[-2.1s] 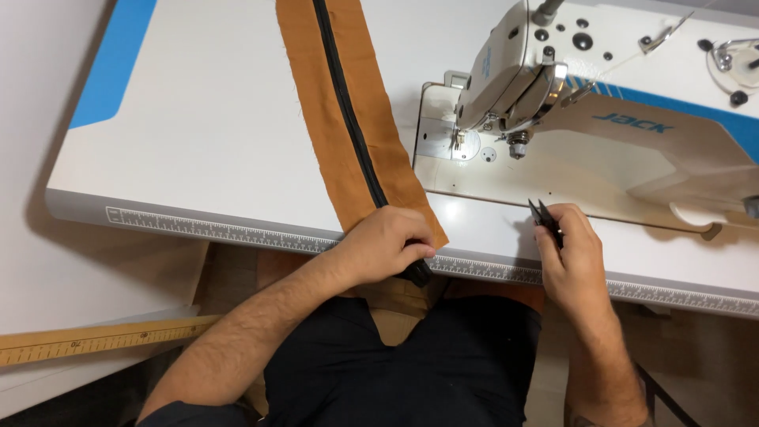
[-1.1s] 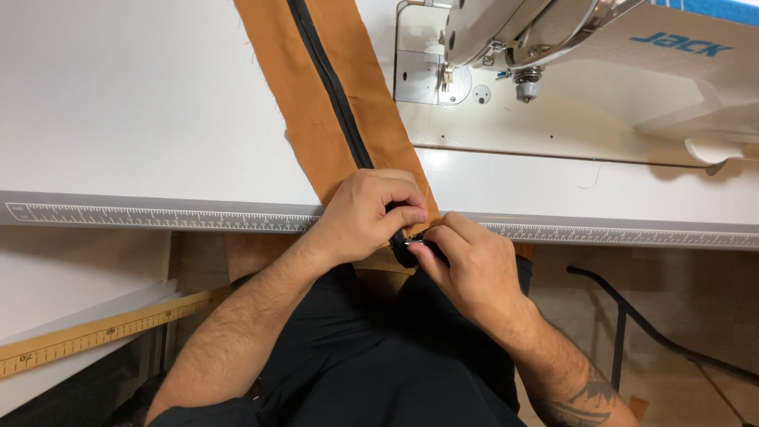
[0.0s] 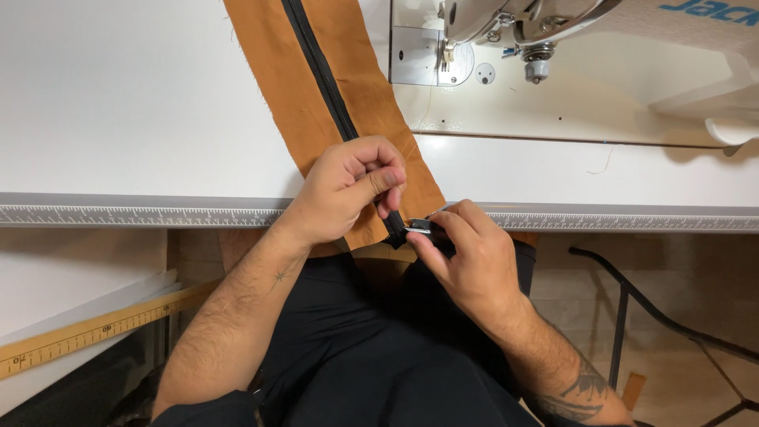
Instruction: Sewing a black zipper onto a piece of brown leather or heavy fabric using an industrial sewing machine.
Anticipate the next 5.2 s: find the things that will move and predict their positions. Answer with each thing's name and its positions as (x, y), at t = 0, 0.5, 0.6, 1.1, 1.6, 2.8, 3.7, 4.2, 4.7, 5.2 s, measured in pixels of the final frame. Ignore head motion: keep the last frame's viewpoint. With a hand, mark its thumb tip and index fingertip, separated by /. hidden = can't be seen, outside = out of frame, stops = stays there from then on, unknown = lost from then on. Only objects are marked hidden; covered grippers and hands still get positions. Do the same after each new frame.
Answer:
brown fabric panel with black zipper: (332, 97) (328, 93) (327, 96) (332, 95) (318, 77) (289, 79) (330, 413) (388, 300) (404, 267) (386, 265)
black thread snips: (427, 229) (408, 271) (429, 251) (403, 279) (592, 145) (598, 121) (611, 128) stops
left hand: (405, 169)/(407, 185) (393, 160)/(394, 178) (392, 160)/(393, 178) (388, 157)/(389, 174) (408, 215)/(397, 232) (306, 255)/(257, 254) outside/(257, 400) (369, 323)/(386, 291) (395, 295)/(355, 216) (401, 278)/(356, 211)
right hand: (412, 232)/(432, 221) (398, 270)/(410, 262) (415, 257)/(429, 243) (393, 276)/(409, 270) (568, 136)/(587, 135) (581, 131)/(605, 112) outside/(386, 411) (384, 336)/(398, 284) (425, 277)/(430, 266) (515, 261)/(516, 267)

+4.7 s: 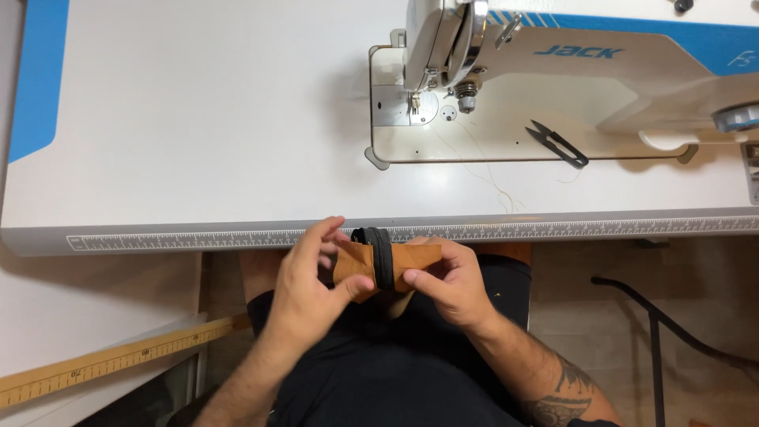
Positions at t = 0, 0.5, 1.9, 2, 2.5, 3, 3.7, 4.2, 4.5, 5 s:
brown fabric panel with black zipper: (384, 263) (370, 263) (395, 212) (393, 205) (374, 182) (375, 188) (392, 185) (390, 187) (393, 191) (399, 189)
left hand: (374, 283)/(342, 224) (384, 275)/(343, 220) (394, 201)/(405, 193) (396, 185)/(406, 172) (385, 131)/(392, 117) (385, 136)/(388, 120) (395, 140)/(404, 115) (334, 110)/(333, 83) (388, 189)/(387, 151) (397, 189)/(400, 145)
right hand: (404, 273)/(408, 265) (502, 270)/(505, 276) (527, 273)/(522, 267) (505, 274)/(502, 264) (419, 112)/(427, 114) (472, 76)/(469, 87) (400, 205)/(401, 165) (401, 207)/(403, 171) (403, 204)/(407, 168) (412, 187)/(421, 164)

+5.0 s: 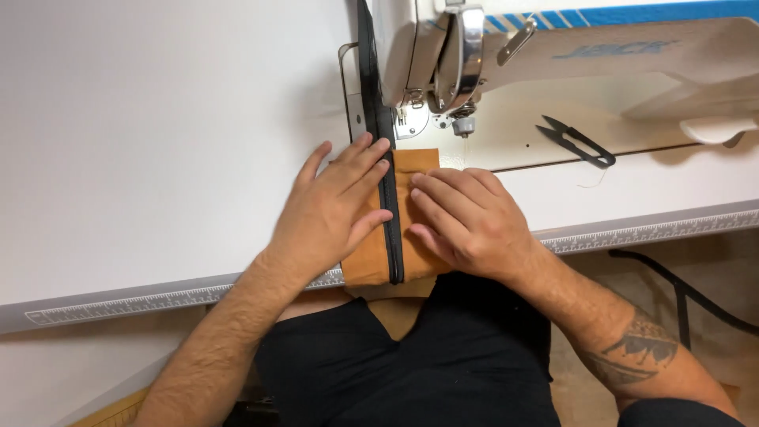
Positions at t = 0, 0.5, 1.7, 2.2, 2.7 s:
brown fabric panel with black zipper: (393, 218) (395, 218) (405, 200) stops
left hand: (390, 213)/(388, 162) (398, 226)/(374, 135) (403, 178)/(391, 109) (406, 175)/(390, 110) (406, 182)/(390, 116)
right hand: (406, 220)/(415, 191) (394, 235)/(400, 179) (409, 191)/(416, 141) (412, 188)/(412, 138) (415, 221)/(412, 187)

